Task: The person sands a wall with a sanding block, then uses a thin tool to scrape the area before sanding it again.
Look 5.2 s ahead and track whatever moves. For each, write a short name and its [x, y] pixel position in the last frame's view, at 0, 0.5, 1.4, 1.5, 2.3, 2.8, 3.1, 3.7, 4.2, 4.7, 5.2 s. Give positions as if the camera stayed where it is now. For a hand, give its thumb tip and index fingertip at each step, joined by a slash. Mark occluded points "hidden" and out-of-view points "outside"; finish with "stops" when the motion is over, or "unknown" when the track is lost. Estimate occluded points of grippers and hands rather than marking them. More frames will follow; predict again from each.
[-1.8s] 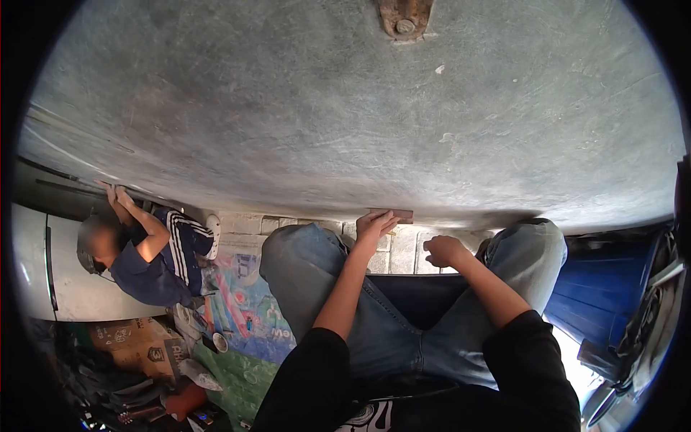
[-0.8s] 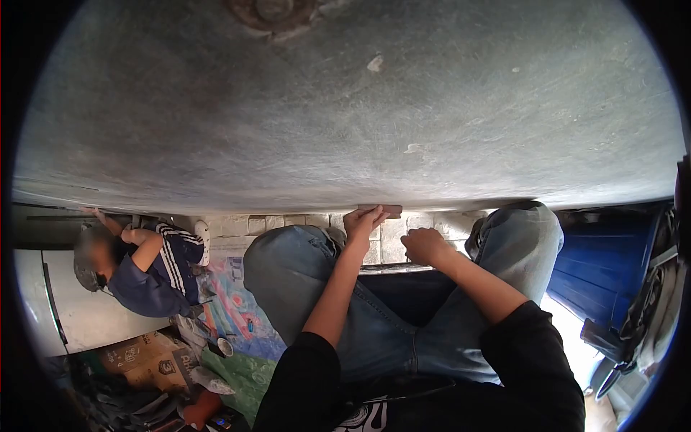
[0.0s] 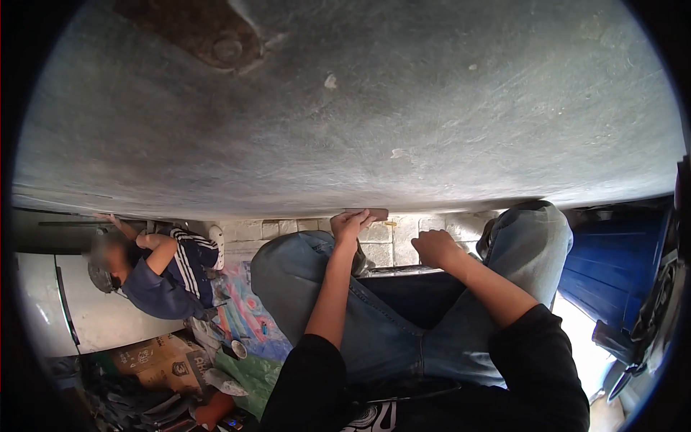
reddish-brown sanding block: [367, 215] [353, 214] [362, 214] [357, 215] [357, 214] [365, 213] [366, 213] [373, 214] [382, 214] stops
left hand: [367, 212]/[366, 211] [347, 211]/[347, 209] [362, 211]/[362, 211] [359, 211]/[359, 210] [361, 211]/[362, 210] [365, 211]/[365, 209] [367, 211]/[367, 210] [371, 211]/[370, 209] [379, 209]/[379, 209] [383, 210]/[382, 209] [385, 210]/[385, 209]

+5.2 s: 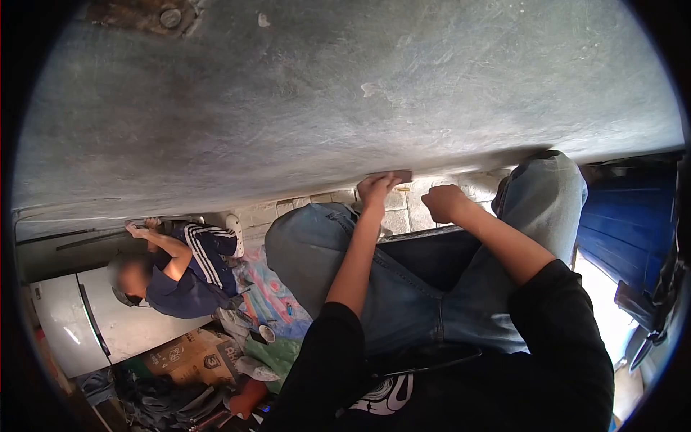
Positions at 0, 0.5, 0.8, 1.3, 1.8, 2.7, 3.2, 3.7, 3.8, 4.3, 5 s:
reddish-brown sanding block: [392, 177] [381, 178] [368, 180] [347, 182] [347, 183] [340, 183] [335, 184] [337, 182] [334, 183] [334, 185] [324, 183]
left hand: [392, 173]/[392, 172] [379, 174]/[376, 173] [366, 178]/[364, 177] [348, 178]/[348, 177] [350, 179]/[350, 177] [341, 178]/[342, 178] [337, 179]/[337, 178] [338, 178]/[336, 178] [338, 177]/[336, 178] [335, 179]/[335, 179] [325, 178]/[327, 181]

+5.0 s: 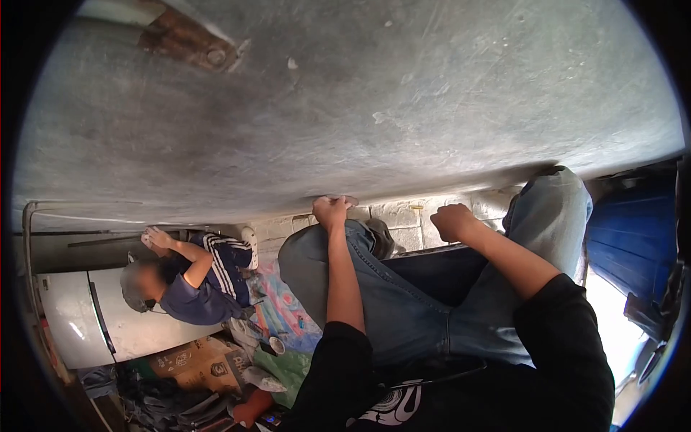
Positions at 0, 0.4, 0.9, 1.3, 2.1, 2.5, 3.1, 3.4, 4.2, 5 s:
reddish-brown sanding block: [340, 200] [345, 199] [372, 196] [389, 195] [347, 199] [395, 193] [365, 196] [389, 194] [431, 204] [424, 196]
left hand: [342, 194]/[343, 197] [351, 197]/[351, 198] [381, 196]/[379, 198] [396, 196]/[398, 196] [354, 200]/[353, 201] [406, 194]/[402, 196] [376, 197]/[373, 198] [398, 195]/[395, 196] [438, 206]/[436, 204] [368, 208]/[363, 221]
right hand: [446, 229]/[443, 226] [444, 229]/[441, 227] [445, 233]/[441, 230] [450, 230]/[447, 227] [451, 226]/[448, 221] [446, 229]/[443, 226] [444, 227]/[442, 225] [445, 228]/[443, 224] [453, 225]/[449, 216] [437, 196]/[442, 202]

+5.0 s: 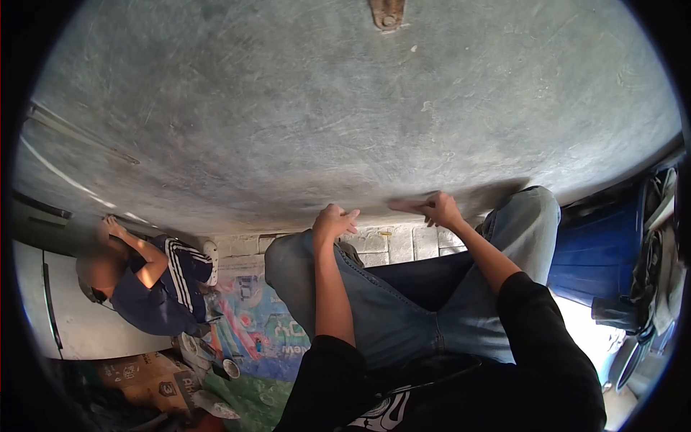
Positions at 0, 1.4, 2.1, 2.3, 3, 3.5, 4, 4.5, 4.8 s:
reddish-brown sanding block: [409, 206] [367, 203] [346, 208] [343, 207] [338, 210] [391, 214] [401, 217] [407, 225] [412, 225]
left hand: [360, 211]/[352, 225] [320, 212]/[319, 215] [313, 204]/[316, 206] [313, 207]/[316, 208] [310, 205]/[313, 206] [331, 207]/[333, 208] [395, 212]/[391, 220] [398, 223]/[394, 228] [406, 220]/[410, 224]
right hand: [422, 206]/[425, 213] [381, 207]/[375, 210] [359, 208]/[354, 211] [358, 209]/[352, 211] [358, 211]/[350, 216] [401, 215]/[397, 214] [416, 222]/[411, 214] [427, 224]/[424, 218] [427, 229]/[423, 222]

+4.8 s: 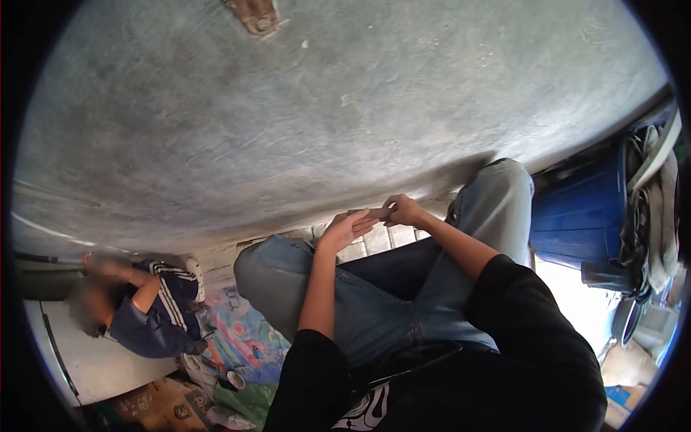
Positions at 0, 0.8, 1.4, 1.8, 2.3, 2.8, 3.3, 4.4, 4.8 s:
reddish-brown sanding block: [375, 214] [352, 199] [355, 198] [354, 198] [354, 195] [349, 194] [358, 196] stops
left hand: [365, 211]/[371, 214] [351, 197]/[355, 197] [356, 195]/[359, 195] [355, 194]/[357, 196] [353, 191]/[357, 194] [345, 193]/[349, 194] [353, 193]/[356, 193] stops
right hand: [392, 216]/[387, 209] [388, 220]/[385, 216] [389, 219]/[387, 213] [390, 217]/[390, 212] [369, 192]/[368, 196] [365, 190]/[361, 191] [370, 190]/[368, 193] stops

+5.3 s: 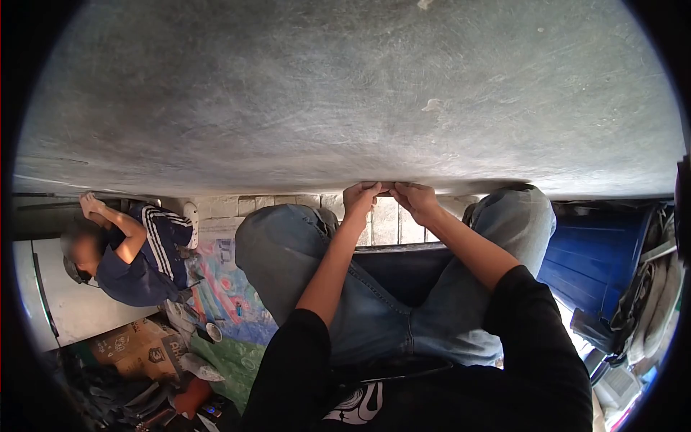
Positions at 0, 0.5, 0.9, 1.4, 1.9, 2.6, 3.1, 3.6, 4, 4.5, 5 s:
reddish-brown sanding block: [384, 187] [386, 186] [388, 186] [395, 188] [399, 188] [403, 187] [393, 188] [383, 190] [399, 188] [395, 184] [392, 188]
left hand: [382, 184]/[381, 186] [381, 183]/[382, 183] [383, 183]/[383, 184] [392, 184]/[391, 185] [393, 184]/[393, 185] [400, 183]/[397, 187] [388, 184]/[386, 188] [379, 184]/[377, 186] [395, 182]/[393, 185] [391, 180]/[389, 181] [387, 183]/[385, 183]
right hand: [397, 184]/[395, 183] [399, 183]/[398, 182] [399, 185]/[398, 181] [404, 189]/[401, 186] [411, 185]/[405, 186] [417, 183]/[412, 185] [408, 186]/[403, 187] [397, 186]/[392, 189] [414, 185]/[408, 188] [411, 181]/[405, 184] [405, 183]/[401, 186]

